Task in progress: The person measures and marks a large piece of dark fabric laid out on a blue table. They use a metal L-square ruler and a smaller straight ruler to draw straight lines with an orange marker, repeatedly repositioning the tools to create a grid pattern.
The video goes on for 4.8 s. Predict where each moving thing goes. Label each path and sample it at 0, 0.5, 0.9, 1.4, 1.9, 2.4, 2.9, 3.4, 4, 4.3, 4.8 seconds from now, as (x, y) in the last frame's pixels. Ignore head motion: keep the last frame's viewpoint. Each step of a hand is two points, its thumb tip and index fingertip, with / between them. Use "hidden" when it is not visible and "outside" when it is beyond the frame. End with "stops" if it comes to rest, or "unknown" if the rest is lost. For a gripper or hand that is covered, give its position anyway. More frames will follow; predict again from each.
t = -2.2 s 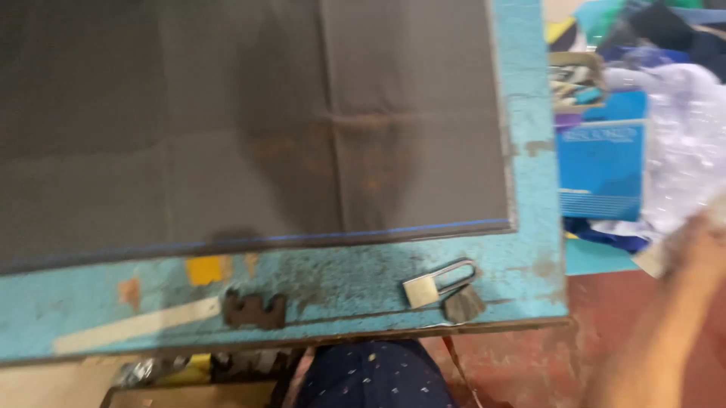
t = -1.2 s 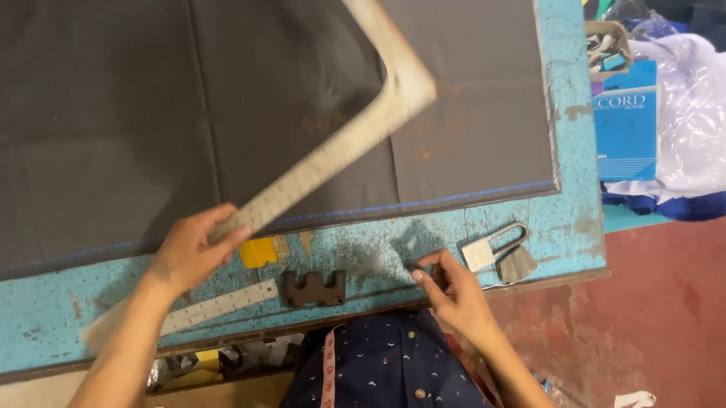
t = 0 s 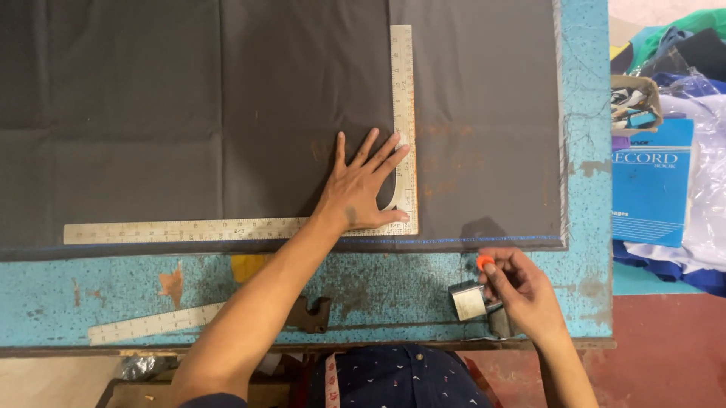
metal L-square ruler: (406, 223) (410, 226) (408, 223) (405, 223) (404, 226) (394, 208) (395, 208) (395, 215) (408, 221) stops
orange tailor's chalk: (484, 262) (435, 190) (424, 168) (434, 200) (445, 233) (420, 230) (434, 256) (448, 282) stops
left hand: (407, 218)/(409, 145) (411, 224)/(411, 149) (408, 221)/(409, 149) (404, 220)/(407, 146) (403, 221)/(405, 150) (401, 214)/(398, 167) (403, 212)/(401, 168) (398, 206)/(392, 152) (411, 215)/(409, 153) stops
right hand: (490, 267)/(480, 257) (436, 195)/(438, 187) (425, 174)/(426, 167) (425, 46)/(425, 47) (444, 243)/(444, 231) (422, 230)/(417, 230) (429, 237)/(426, 239) (453, 284)/(448, 282) stops

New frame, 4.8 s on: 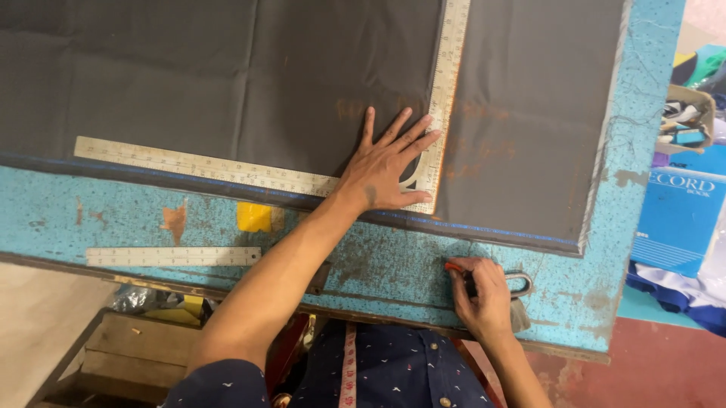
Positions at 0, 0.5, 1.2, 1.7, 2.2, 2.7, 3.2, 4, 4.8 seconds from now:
metal L-square ruler: (424, 203) (423, 182) (424, 203) (408, 198) (400, 195) (427, 205) (426, 202) stops
orange tailor's chalk: (453, 266) (451, 268) (453, 266) (453, 266) (452, 265) (452, 266) (453, 266) (461, 261) (474, 188)
left hand: (428, 198)/(439, 131) (463, 236)/(440, 225) (430, 192)/(435, 132) (412, 187)/(419, 125) (404, 185)/(409, 123) (428, 193)/(438, 132) (427, 191)/(437, 129) (427, 188)/(438, 129) (445, 142)/(447, 89)
right hand: (456, 272)/(451, 267) (453, 272)/(451, 266) (453, 272)/(452, 265) (453, 272)/(451, 265) (453, 271)/(451, 264) (454, 271)/(451, 265) (456, 270)/(453, 265) (469, 261)/(462, 262) (472, 194)/(478, 197)

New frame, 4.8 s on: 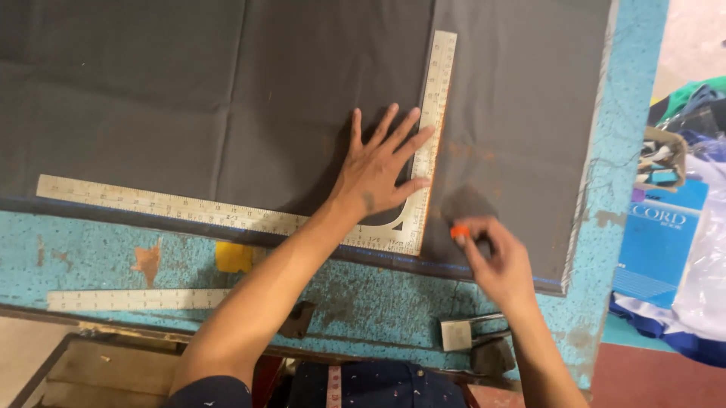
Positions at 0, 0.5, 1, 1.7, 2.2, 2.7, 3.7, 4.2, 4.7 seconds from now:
metal L-square ruler: (411, 241) (412, 240) (411, 238) (412, 241) (410, 239) (407, 236) (442, 78) stops
orange tailor's chalk: (459, 231) (457, 94) (453, 94) (451, 97) (466, 283) (408, 377) hidden hidden (443, 393)
left hand: (431, 185)/(432, 132) (431, 168)/(431, 115) (428, 169)/(431, 115) (427, 171)/(431, 116) (400, 174)/(406, 133) (299, 237)/(290, 216) (432, 188)/(401, 189) (434, 153)/(432, 97) (434, 150)/(434, 90)
right hand: (458, 237)/(463, 241) (454, 98)/(453, 94) (454, 95)/(453, 95) (454, 100)/(451, 102) (477, 288)/(465, 286) (415, 371)/(412, 374) (386, 395)/outside unknown

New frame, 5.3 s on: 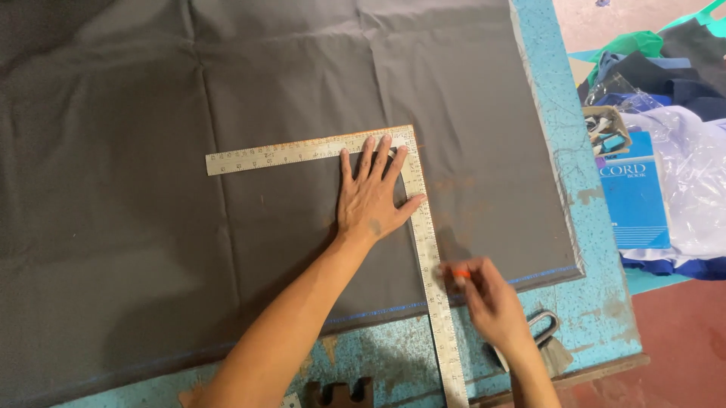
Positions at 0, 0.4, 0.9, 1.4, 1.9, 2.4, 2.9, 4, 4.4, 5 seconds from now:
orange tailor's chalk: (461, 273) (429, 139) (408, 120) hidden hidden hidden outside (474, 323) (461, 240) (442, 221)
right hand: (463, 277)/(456, 277) (429, 143)/(428, 136) (409, 121)/(407, 121) (476, 236)/(461, 227) outside outside outside/(496, 403) (473, 328)/(474, 321) (458, 241)/(460, 238) (450, 221)/(441, 222)

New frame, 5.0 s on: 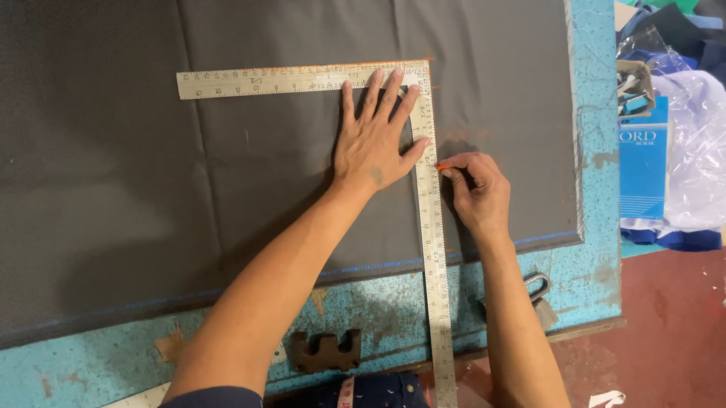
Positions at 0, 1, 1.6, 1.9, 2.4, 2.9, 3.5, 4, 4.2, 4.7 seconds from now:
metal L-square ruler: (419, 73) (418, 73) (416, 75) (416, 75) (418, 74) (417, 73) (419, 73) (422, 97) stops
orange tailor's chalk: (444, 168) (444, 166) (456, 165) (459, 163) (449, 168) (443, 169) (457, 170) (469, 171) (466, 143) (443, 91)
left hand: (428, 139)/(416, 86) (419, 130)/(416, 88) (390, 125)/(413, 93) (385, 119)/(413, 96) (425, 147)/(415, 91) (425, 147)/(415, 90) (428, 148)/(416, 87) (422, 151)/(420, 107) stops
right hand: (451, 168)/(442, 169) (441, 166)/(440, 164) (456, 164)/(459, 159) (460, 163)/(460, 153) (453, 168)/(449, 167) (446, 168)/(444, 169) (476, 178)/(470, 179) (472, 171)/(468, 165) (467, 146)/(465, 142) (444, 93)/(443, 92)

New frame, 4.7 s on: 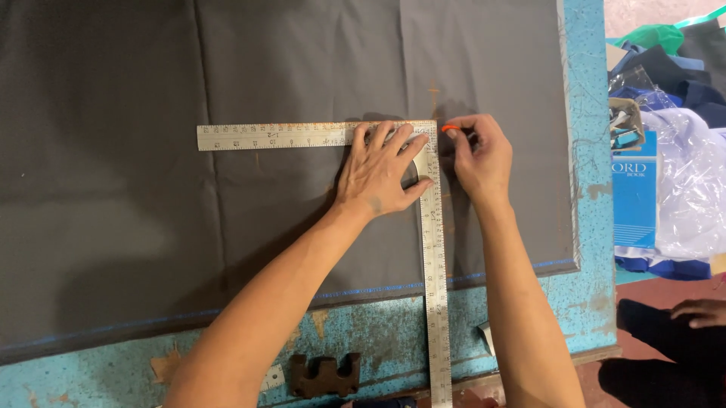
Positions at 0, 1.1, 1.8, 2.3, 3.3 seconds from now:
metal L-square ruler: (427, 130) (424, 133) (430, 136) (641, 6) outside
orange tailor's chalk: (449, 128) hidden outside (677, 336) outside
left hand: (426, 183)/(424, 142) (425, 179)/(418, 146) (433, 176)/(432, 143) (506, 287)/(504, 263) (496, 282)/(474, 263)
right hand: (450, 129)/(450, 129) (482, 143)/(477, 140) outside (688, 340)/(682, 339) outside/(720, 231)

